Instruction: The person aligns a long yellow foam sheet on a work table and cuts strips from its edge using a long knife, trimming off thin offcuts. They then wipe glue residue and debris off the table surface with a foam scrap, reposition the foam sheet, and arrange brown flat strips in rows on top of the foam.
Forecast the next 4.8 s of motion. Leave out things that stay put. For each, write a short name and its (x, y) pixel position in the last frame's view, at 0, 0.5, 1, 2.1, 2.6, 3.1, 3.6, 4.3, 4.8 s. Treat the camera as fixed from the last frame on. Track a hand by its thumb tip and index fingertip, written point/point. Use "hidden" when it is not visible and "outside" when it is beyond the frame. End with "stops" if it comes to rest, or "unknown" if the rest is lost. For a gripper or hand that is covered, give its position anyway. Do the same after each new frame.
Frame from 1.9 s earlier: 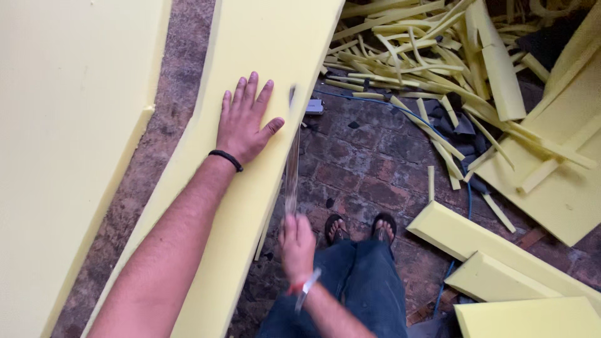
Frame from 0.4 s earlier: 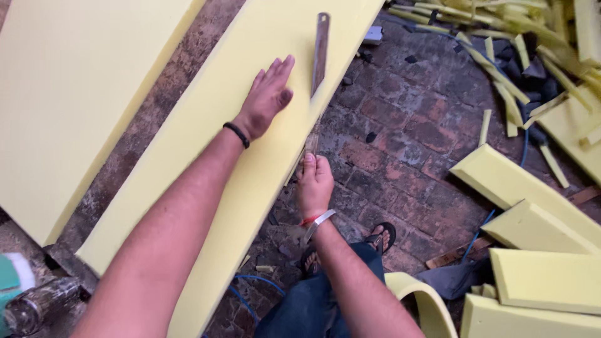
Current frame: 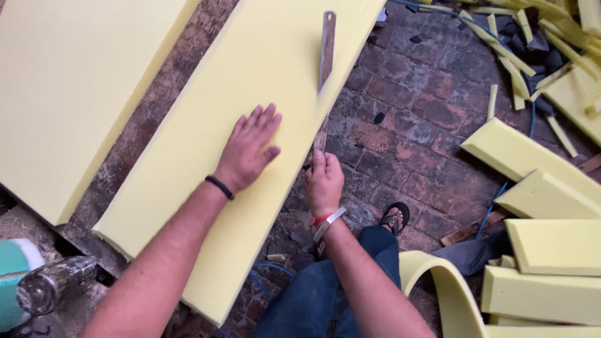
long steel knife blade: (324, 94) (294, 181) (257, 277) (255, 313) (314, 313) (438, 168) outside outside outside
long angled brown board faced with yellow foam: (305, 28) (305, 28) (305, 28) (305, 28) (305, 28) (305, 28) (305, 28) (305, 28) (312, 56)
long thin yellow foam strip: hidden hidden (288, 175) (288, 175) (340, 109) outside outside outside outside
left hand: (280, 149)/(278, 112) (248, 214)/(237, 177) (236, 227)/(220, 192) (249, 231)/(224, 181) (247, 241)/(249, 223) (358, 326)/(408, 324) (483, 67)/(471, 28) outside outside
right hand: (316, 167)/(309, 177) (283, 243)/(277, 251) (251, 314)/(246, 311) outside outside (478, 241)/(472, 248) outside outside outside

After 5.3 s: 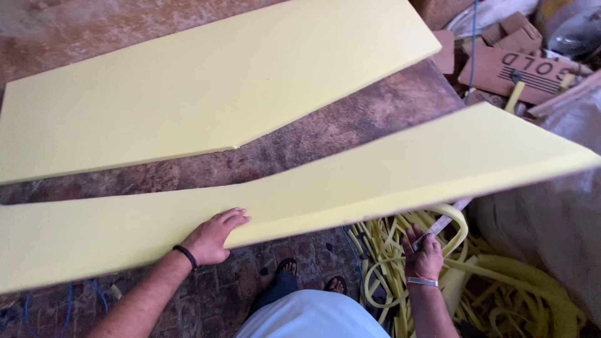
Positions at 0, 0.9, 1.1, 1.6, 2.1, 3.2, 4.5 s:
long steel knife blade: (449, 216) (414, 149) (509, 226) (469, 230) (394, 138) (539, 140) outside
long angled brown board faced with yellow foam: (263, 208) (236, 149) (240, 150) (234, 153) (272, 90) stops
long thin yellow foam strip: (451, 211) (402, 85) (382, 93) (382, 93) (382, 93) (466, 143) outside
left hand: (224, 251)/(248, 218) (209, 125)/(232, 115) (229, 111)/(233, 110) (244, 122)/(244, 116) (305, 194)/(306, 191) (423, 162)/(426, 137) outside/(457, 324)
right hand: (433, 233)/(424, 228) (414, 193)/(410, 196) (461, 253)/(453, 249) (410, 245)/(410, 243) (387, 162)/(386, 167) (501, 170)/(495, 170) outside

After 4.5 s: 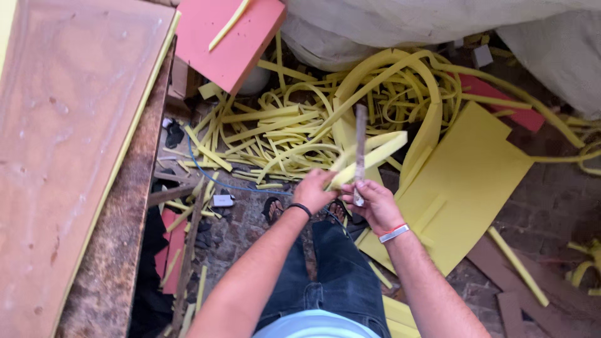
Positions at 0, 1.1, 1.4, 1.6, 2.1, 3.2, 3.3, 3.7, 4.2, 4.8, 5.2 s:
long steel knife blade: (361, 155) (407, 218) (407, 216) (382, 213) (335, 196) (86, 326) outside hidden hidden hidden hidden
long thin yellow foam strip: (371, 150) (397, 126) (397, 126) (397, 126) hidden hidden hidden hidden hidden hidden hidden
long wide curved yellow foam offcut: (390, 61) (390, 61) (351, 103) (342, 114) (347, 79) hidden hidden hidden hidden hidden hidden
small yellow foam block: hidden hidden hidden hidden (310, 201) outside outside outside outside outside outside
left hand: (338, 194)/(333, 175) (363, 217)/(354, 208) (374, 207)/(361, 206) (348, 206)/(339, 206) (299, 189)/(293, 188) outside outside outside outside outside outside
right hand: (363, 183)/(356, 185) (389, 245)/(394, 241) (394, 251)/(392, 246) (393, 241)/(391, 237) (364, 212)/(361, 204) (131, 303)/(130, 297) (87, 328)/(87, 320) outside outside outside outside

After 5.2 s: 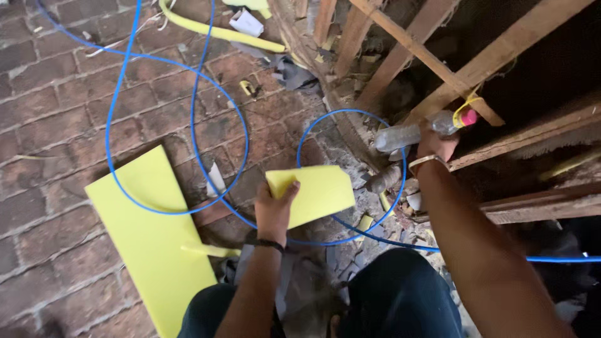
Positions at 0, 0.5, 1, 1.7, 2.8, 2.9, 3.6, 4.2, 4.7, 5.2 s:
small yellow foam block: (313, 193) (310, 173) (290, 166) (283, 161) (317, 169) (317, 173) (326, 182) outside hidden outside
clear plastic bottle with red cap: (423, 131) (443, 142) (366, 170) (405, 175) (436, 147) (442, 143) (436, 147) stops
left hand: (296, 183)/(284, 182) (294, 163)/(285, 157) (282, 160)/(267, 155) (269, 157)/(256, 156) (305, 161)/(295, 156) (306, 164)/(295, 156) (327, 177)/(304, 166) outside outside outside
right hand: (422, 113)/(447, 121) (490, 136)/(474, 116) (352, 180)/(373, 157) (463, 170)/(436, 146) (463, 144)/(462, 126) (475, 140)/(468, 123) (423, 171)/(412, 172) outside unknown

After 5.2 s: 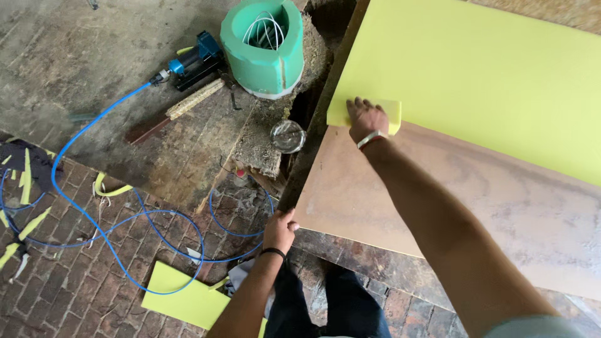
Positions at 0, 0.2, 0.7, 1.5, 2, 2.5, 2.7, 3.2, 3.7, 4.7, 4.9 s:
small yellow foam block: (364, 115) (365, 133) (349, 245) (392, 179) (447, 257) outside outside outside outside outside outside
left hand: (295, 221)/(295, 205) (298, 231)/(299, 214) (303, 241)/(307, 226) (298, 242)/(303, 230) (290, 230)/(291, 220) (416, 161)/(422, 158) (414, 149)/(413, 150) (413, 153)/(415, 155) (437, 150)/(440, 151) (408, 185)/(412, 183) (437, 229)/(444, 222)
right hand: (356, 117)/(347, 99) (357, 137)/(348, 118) (342, 253)/(334, 235) (387, 190)/(368, 168) (452, 255)/(457, 253) outside outside outside outside outside outside

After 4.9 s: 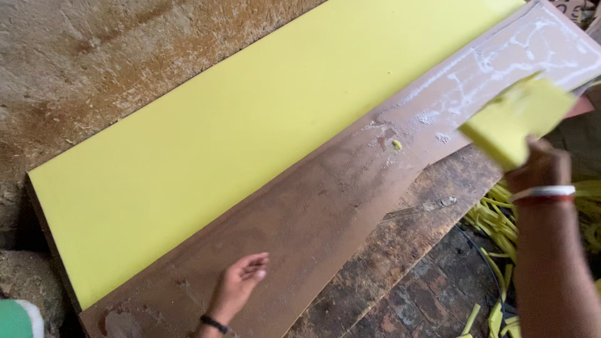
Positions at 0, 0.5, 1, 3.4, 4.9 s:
small yellow foam block: (519, 120) (306, 285) (314, 290) (349, 212) (252, 232)
left hand: (262, 272)/(264, 258) (302, 303)/(302, 267) (320, 297)/(307, 269) (156, 336)/(161, 327) (196, 296)/(200, 287)
right hand: (512, 137)/(503, 121) (312, 301)/(304, 276) (335, 310)/(323, 247) (352, 217)/(353, 208) (265, 238)/(238, 228)

